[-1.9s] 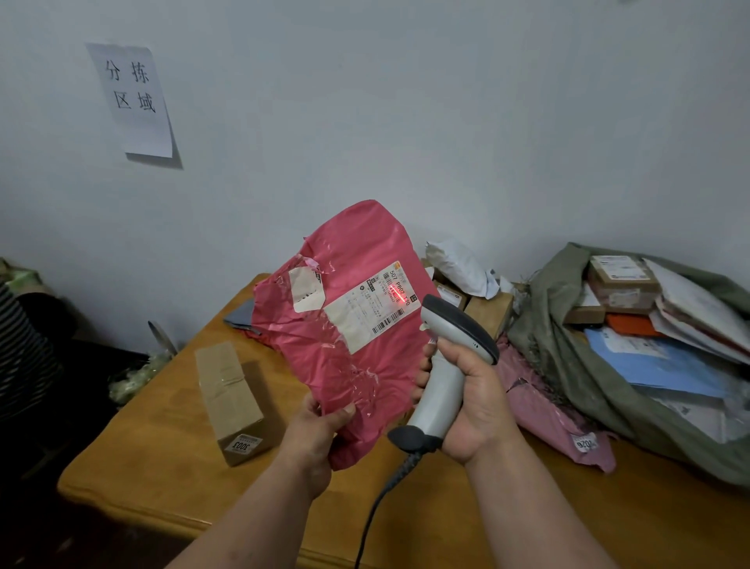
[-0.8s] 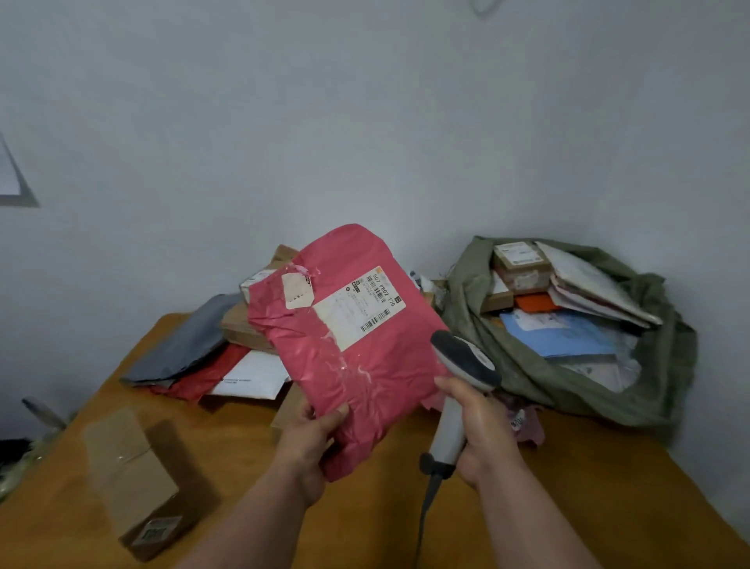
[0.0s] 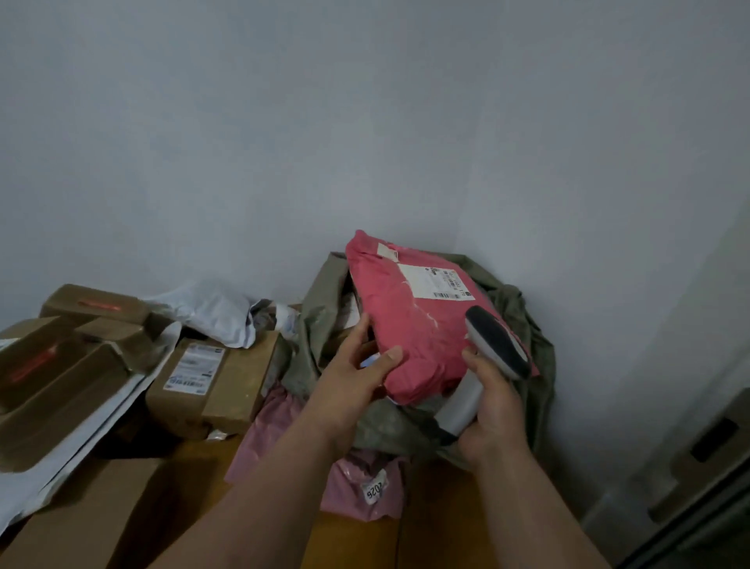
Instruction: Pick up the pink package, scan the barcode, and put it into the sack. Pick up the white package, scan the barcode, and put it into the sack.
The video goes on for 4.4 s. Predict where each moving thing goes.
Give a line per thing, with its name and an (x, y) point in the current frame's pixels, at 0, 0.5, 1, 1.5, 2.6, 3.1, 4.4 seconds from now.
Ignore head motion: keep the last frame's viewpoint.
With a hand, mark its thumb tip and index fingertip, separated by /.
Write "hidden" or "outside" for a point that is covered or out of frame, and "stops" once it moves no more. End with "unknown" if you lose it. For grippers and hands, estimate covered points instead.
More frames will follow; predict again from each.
bright pink mailer bag: (422, 314) (438, 314) (436, 312) (465, 287) stops
white plastic mailer bag: (205, 310) (205, 310) (205, 310) (205, 310) (205, 310) (206, 302) (95, 459)
handheld barcode scanner: (483, 370) (497, 327) (497, 318) (366, 385) (255, 322) (264, 331) (226, 478)
left hand: (405, 347)/(375, 306) (471, 312)/(446, 289) (447, 306)/(424, 284) (292, 372)/(277, 363) (209, 318)/(188, 337) (219, 322)/(207, 327) outside
right hand: (455, 350)/(462, 347) (481, 307)/(478, 317) (480, 304)/(483, 309) (339, 380)/(343, 385) (233, 315)/(243, 317) (244, 324)/(253, 322) (121, 508)/(172, 451)

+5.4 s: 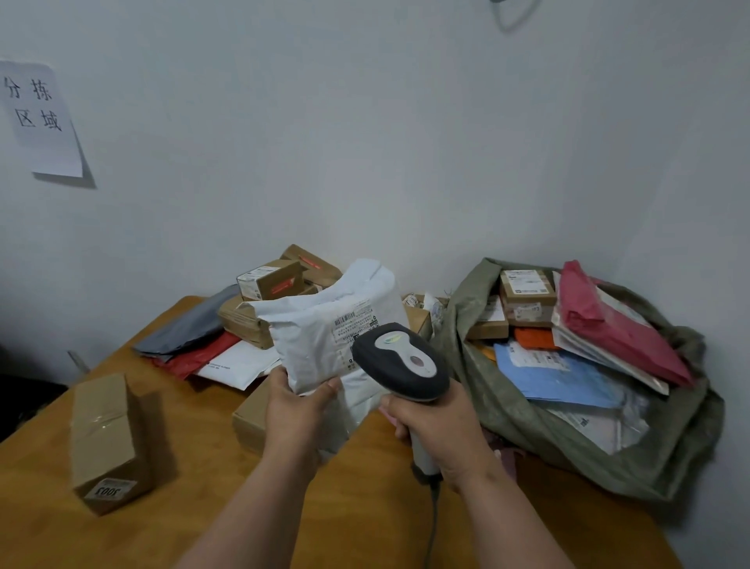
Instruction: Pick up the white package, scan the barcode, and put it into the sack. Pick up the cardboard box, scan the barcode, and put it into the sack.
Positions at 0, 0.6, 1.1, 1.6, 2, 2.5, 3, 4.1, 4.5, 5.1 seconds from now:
white plastic mailer bag: (337, 340) (338, 340) (366, 339) (530, 296) (617, 276) (624, 294) (628, 290) stops
handheld barcode scanner: (408, 381) (405, 375) (436, 384) (564, 345) (656, 314) (655, 321) (656, 318) (302, 364) (274, 323) (281, 303)
left hand: (337, 370)/(305, 360) (342, 374)/(314, 361) (362, 364)/(340, 350) (522, 310)/(512, 299) (624, 289)/(615, 264) (622, 304)/(605, 284) (567, 286)/(552, 266) (227, 378)/(223, 376) (222, 326)/(211, 327) (275, 281)/(237, 267)
right hand: (381, 400)/(396, 421) (386, 402)/(399, 422) (405, 395)/(410, 377) (535, 342)/(540, 327) (639, 300)/(631, 300) (639, 310)/(628, 309) (635, 304)/(624, 310) (275, 355)/(281, 369) (254, 309)/(258, 321) (270, 299)/(269, 303)

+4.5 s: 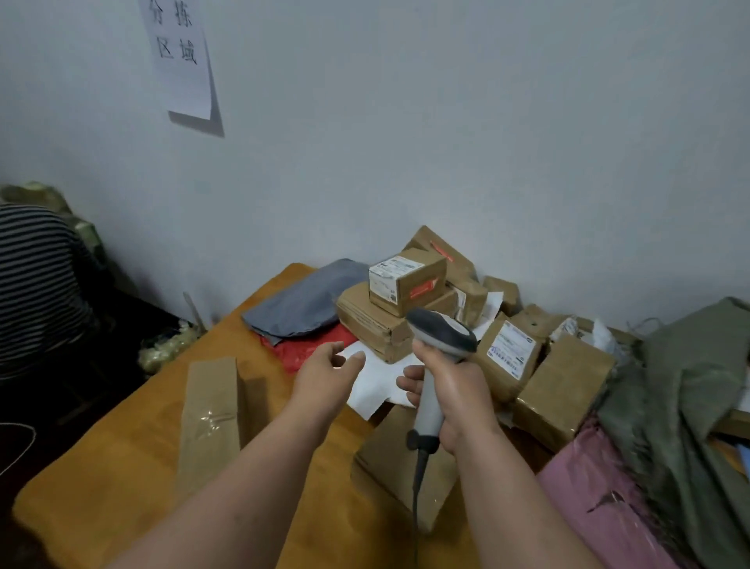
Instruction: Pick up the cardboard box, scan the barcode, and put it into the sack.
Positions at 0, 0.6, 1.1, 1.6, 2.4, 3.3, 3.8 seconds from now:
small cardboard box with red sticker: (407, 280) (411, 276) (406, 283) (423, 359) (348, 355) (343, 326) (353, 325)
handheld barcode scanner: (436, 364) (433, 324) (445, 324) (485, 403) (445, 466) (426, 495) (430, 487)
left hand: (360, 347)/(342, 338) (419, 285)/(368, 253) (408, 314)/(365, 271) (380, 356)/(373, 339) (321, 401)/(306, 353) (316, 362)/(307, 325) (327, 357)/(320, 327)
right hand: (412, 339)/(410, 353) (416, 312)/(415, 319) (425, 299)/(431, 304) (444, 379)/(465, 370) (397, 449)/(416, 433) (371, 509)/(399, 461) (380, 502)/(403, 457)

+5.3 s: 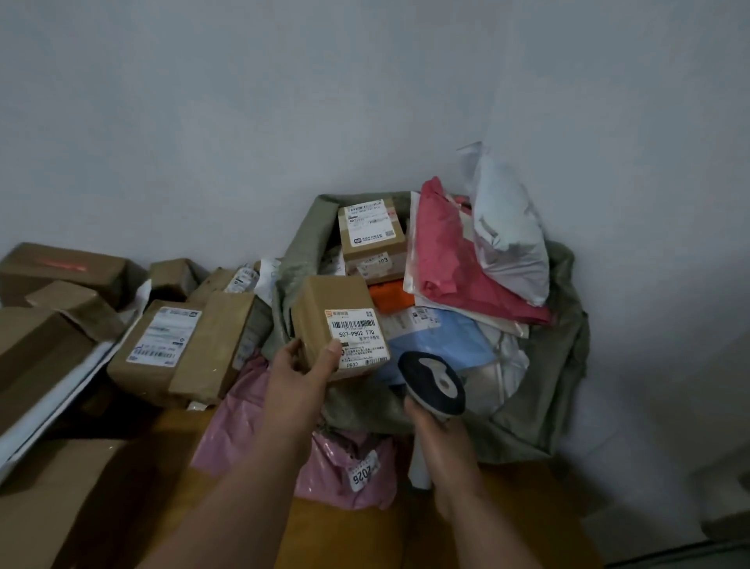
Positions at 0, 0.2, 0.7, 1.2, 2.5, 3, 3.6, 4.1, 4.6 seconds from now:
white plastic mailer bag: (509, 229) (509, 229) (509, 229) (509, 229) (473, 245) (470, 212) (458, 237) (495, 224) (495, 224)
small cardboard box with red sticker: (340, 325) (370, 325) (418, 363) (433, 377) stops
handheld barcode scanner: (429, 401) (456, 390) (490, 360) (570, 334) (584, 219) (617, 99) (575, 174) (498, 252) (236, 424)
green woven sack: (434, 334) (434, 334) (434, 334) (434, 334) (406, 344) (430, 307) (437, 320) (437, 298) (437, 298)
left hand: (339, 343)/(300, 336) (381, 355)/(332, 312) (413, 365)/(380, 384) (440, 310)/(434, 288) (452, 253)/(455, 228) (463, 262)/(456, 250) (475, 281)/(453, 233) (422, 294)/(402, 257) (172, 434)/(154, 397)
right hand: (404, 393)/(417, 386) (426, 386)/(442, 376) (458, 353)/(484, 329) (541, 321)/(547, 317) (563, 204)/(561, 213) (590, 92)/(584, 100) (544, 171)/(565, 172) (470, 243)/(479, 247) (183, 420)/(212, 430)

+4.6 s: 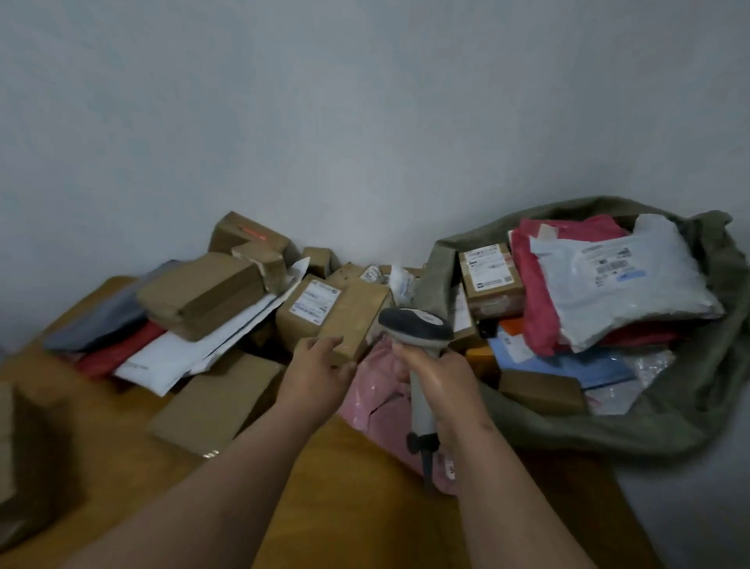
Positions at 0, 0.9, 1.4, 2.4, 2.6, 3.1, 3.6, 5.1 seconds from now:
flat square cardboard box: (202, 293) (202, 293) (225, 309) (221, 312) (227, 338) (253, 370) (228, 361) (200, 363)
handheld barcode scanner: (418, 358) (238, 325) (198, 301) (253, 351) (266, 369) (307, 401) (282, 411) (145, 416)
left hand: (354, 359)/(340, 333) (156, 338)/(132, 334) (141, 283)/(133, 290) (154, 307)/(127, 258) (184, 384)/(155, 310) (225, 471)/(226, 426) (185, 509)/(197, 469) (53, 414)/(79, 377)
right hand: (388, 343)/(397, 359) (211, 316)/(227, 323) (185, 292)/(194, 293) (225, 336)/(250, 337) (236, 351)/(260, 347) (228, 384)/(295, 376) (206, 398)/(237, 393) (88, 427)/(134, 411)

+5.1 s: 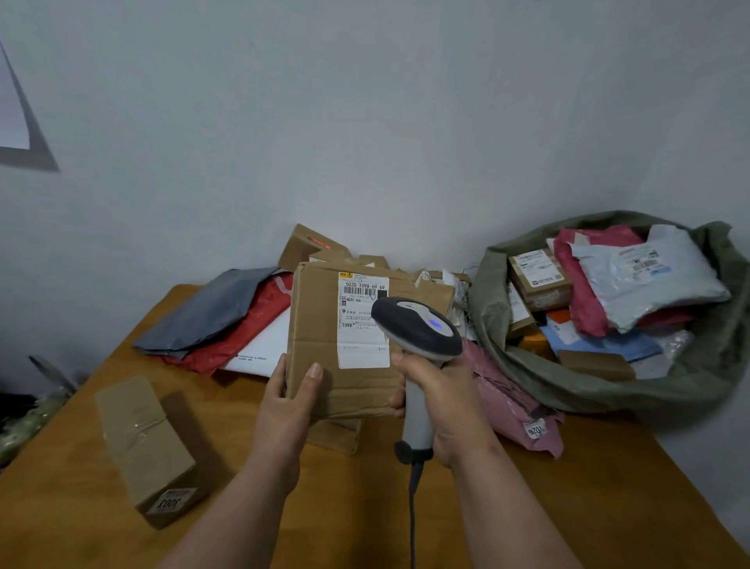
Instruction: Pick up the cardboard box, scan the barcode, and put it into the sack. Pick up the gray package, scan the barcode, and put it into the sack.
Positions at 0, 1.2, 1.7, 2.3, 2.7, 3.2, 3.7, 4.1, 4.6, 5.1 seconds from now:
flat square cardboard box: (357, 340) (566, 311) (574, 326) (572, 322) (572, 322) (572, 322) (572, 322) hidden hidden hidden
handheld barcode scanner: (417, 354) (628, 368) (649, 347) (648, 338) (651, 331) (569, 322) (366, 369) (293, 341) (253, 311) (249, 323)
green woven sack: (612, 317) (612, 317) (612, 317) (608, 327) (595, 334) (566, 339) (566, 339) (566, 339) hidden hidden
left hand: (319, 365)/(291, 347) (555, 318)/(519, 308) (573, 347)/(580, 329) (528, 354)/(528, 347) (551, 316)/(541, 308) (481, 319)/(461, 309) (281, 364)/(267, 359) (210, 357)/(192, 355) (214, 328)/(189, 305) (187, 326)/(195, 317)
right hand: (390, 360)/(393, 356) (599, 354)/(614, 351) (622, 335)/(635, 332) (619, 331)/(637, 324) (621, 322)/(648, 315) (549, 313)/(548, 317) (341, 362)/(345, 372) (269, 333)/(272, 346) (234, 305)/(234, 315) (232, 316)/(232, 327)

